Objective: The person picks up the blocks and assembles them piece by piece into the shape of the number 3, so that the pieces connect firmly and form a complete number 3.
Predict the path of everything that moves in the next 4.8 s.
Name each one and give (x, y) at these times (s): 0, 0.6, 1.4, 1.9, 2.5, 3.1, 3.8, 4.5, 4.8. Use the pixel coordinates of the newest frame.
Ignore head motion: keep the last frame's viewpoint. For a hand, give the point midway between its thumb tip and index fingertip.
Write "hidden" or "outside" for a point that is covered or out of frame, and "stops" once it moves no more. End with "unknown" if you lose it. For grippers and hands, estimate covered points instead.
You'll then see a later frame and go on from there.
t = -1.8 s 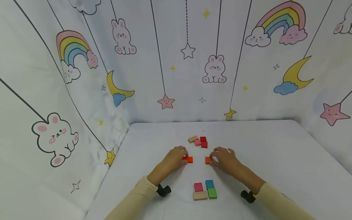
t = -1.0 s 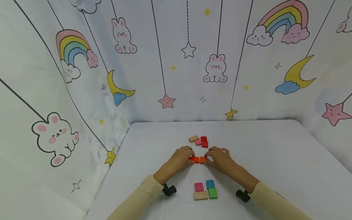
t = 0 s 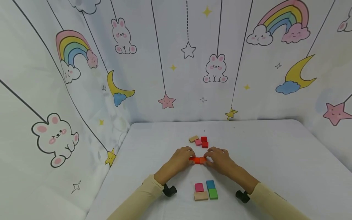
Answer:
red block: (205, 145) (205, 145) (206, 149) (205, 153) stops
right hand: (206, 163) (210, 144) (210, 149) (210, 154) (209, 155) (210, 153) (209, 139) (209, 140) (211, 143)

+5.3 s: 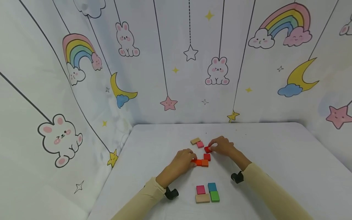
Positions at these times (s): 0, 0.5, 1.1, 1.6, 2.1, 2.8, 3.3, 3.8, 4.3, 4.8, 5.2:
natural wood rectangular block: (195, 141) (195, 141) (195, 141) (195, 141) (195, 141) (196, 142) (196, 146) (197, 147) (197, 147) hidden hidden
light pink block: (200, 144) (200, 144) (200, 144) (197, 145) (187, 145) stops
right hand: (211, 149) (209, 150) (209, 149) (202, 146) (192, 146) (199, 142) (200, 147) (200, 148) (201, 148) (192, 146) (189, 146)

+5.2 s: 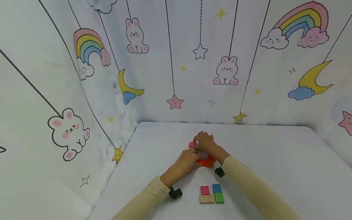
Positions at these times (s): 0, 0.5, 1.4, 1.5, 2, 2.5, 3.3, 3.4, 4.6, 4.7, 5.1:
blue block: (217, 188) (217, 188) (217, 188) (217, 188) (217, 188) (216, 185) (215, 173) (214, 173) stops
right hand: (195, 146) (196, 148) (198, 147) (200, 148) (220, 177) (220, 185) (218, 177) (218, 176) (217, 174) (217, 174) (220, 189)

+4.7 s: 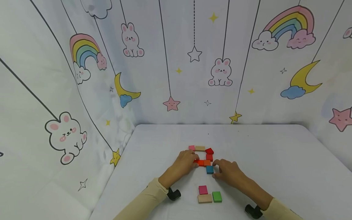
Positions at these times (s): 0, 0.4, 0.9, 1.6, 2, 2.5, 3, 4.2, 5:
green block: (217, 197) (217, 197) (216, 190) (214, 182) (213, 180) (212, 177) stops
natural wood rectangular block: (205, 198) (205, 198) (205, 198) (205, 198) (205, 198) (205, 198) (205, 198) (202, 194) (196, 180)
magenta block: (203, 190) (203, 190) (203, 190) (203, 190) (203, 190) (203, 190) (203, 190) (199, 186) (193, 174)
right hand: (214, 173) (217, 188) (219, 195) (217, 186) (217, 185) (215, 184) (214, 183) (206, 198) (201, 185)

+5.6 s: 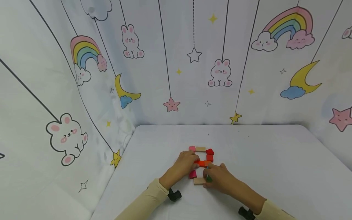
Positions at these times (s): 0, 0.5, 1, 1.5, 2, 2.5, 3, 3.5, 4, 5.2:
right hand: (206, 186) (207, 186) (203, 182) (194, 178) (195, 178) (193, 181) (194, 185) (195, 186) (198, 187) (194, 186)

